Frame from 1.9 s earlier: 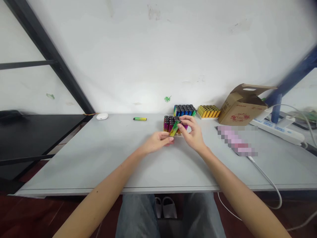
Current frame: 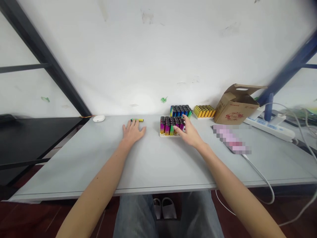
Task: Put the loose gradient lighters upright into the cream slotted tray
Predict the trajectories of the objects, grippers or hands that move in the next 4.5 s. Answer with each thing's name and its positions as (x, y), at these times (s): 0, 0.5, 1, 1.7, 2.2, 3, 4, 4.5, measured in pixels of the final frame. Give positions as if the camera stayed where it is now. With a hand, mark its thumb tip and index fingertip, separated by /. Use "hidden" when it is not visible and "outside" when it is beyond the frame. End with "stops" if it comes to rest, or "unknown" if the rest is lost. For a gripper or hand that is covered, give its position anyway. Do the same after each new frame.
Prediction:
green-yellow gradient lighter: (138, 120) (139, 122) (143, 125) (137, 120) (155, 127) (174, 127) (180, 129) (172, 133)
cream slotted tray of purple lighters: (171, 128) (172, 128) (167, 128) (164, 126) stops
left hand: (145, 127)/(139, 120) (142, 127)/(142, 123) (145, 129)/(143, 124) (140, 119)/(138, 113) (156, 126)/(149, 124) (153, 128)/(152, 123) (153, 128)/(154, 135) (173, 142)/(175, 136)
right hand: (176, 127)/(182, 115) (176, 136)/(179, 132) (171, 135)/(174, 127) (169, 134)/(172, 127) (170, 136)/(169, 124) (168, 134)/(168, 132) (186, 117)/(178, 123) (169, 133)/(166, 130)

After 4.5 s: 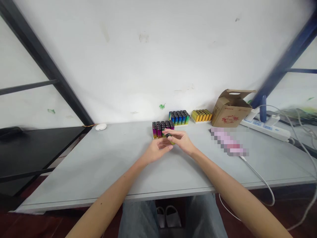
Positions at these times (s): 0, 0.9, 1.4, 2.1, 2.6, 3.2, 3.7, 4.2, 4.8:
green-yellow gradient lighter: (170, 138) (153, 138) (153, 139) (154, 139) (154, 140) (154, 138) (161, 139) (169, 131) (167, 131)
left hand: (173, 146)/(174, 141) (151, 130)/(153, 137) (152, 132)/(155, 136) (155, 135)/(156, 137) (154, 133)/(156, 137) (152, 131)/(156, 135) (168, 141)/(164, 140) (167, 143)/(164, 137) (153, 135)/(152, 131)
right hand: (168, 138)/(165, 135) (179, 124)/(173, 131) (180, 124)/(173, 130) (179, 125)/(173, 130) (179, 125)/(173, 130) (181, 124)/(174, 129) (166, 140)/(164, 136) (174, 128)/(174, 126) (172, 132)/(174, 127)

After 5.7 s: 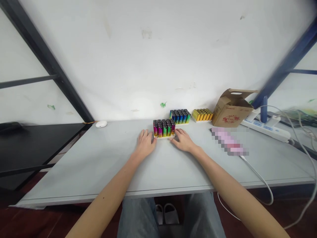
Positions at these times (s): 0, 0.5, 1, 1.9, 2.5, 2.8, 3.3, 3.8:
cream slotted tray of purple lighters: (164, 130) (164, 129) (161, 126) (159, 118) stops
left hand: (155, 138)/(153, 134) (155, 138)/(154, 136) (153, 134)/(152, 133) (152, 127)/(150, 125) (156, 134)/(153, 132) stops
right hand: (170, 138)/(172, 133) (172, 136)/(173, 133) (170, 132)/(171, 129) (169, 127)/(168, 124) (182, 130)/(183, 124) (181, 131)/(183, 124) (180, 130)/(183, 123) (178, 129)/(183, 123)

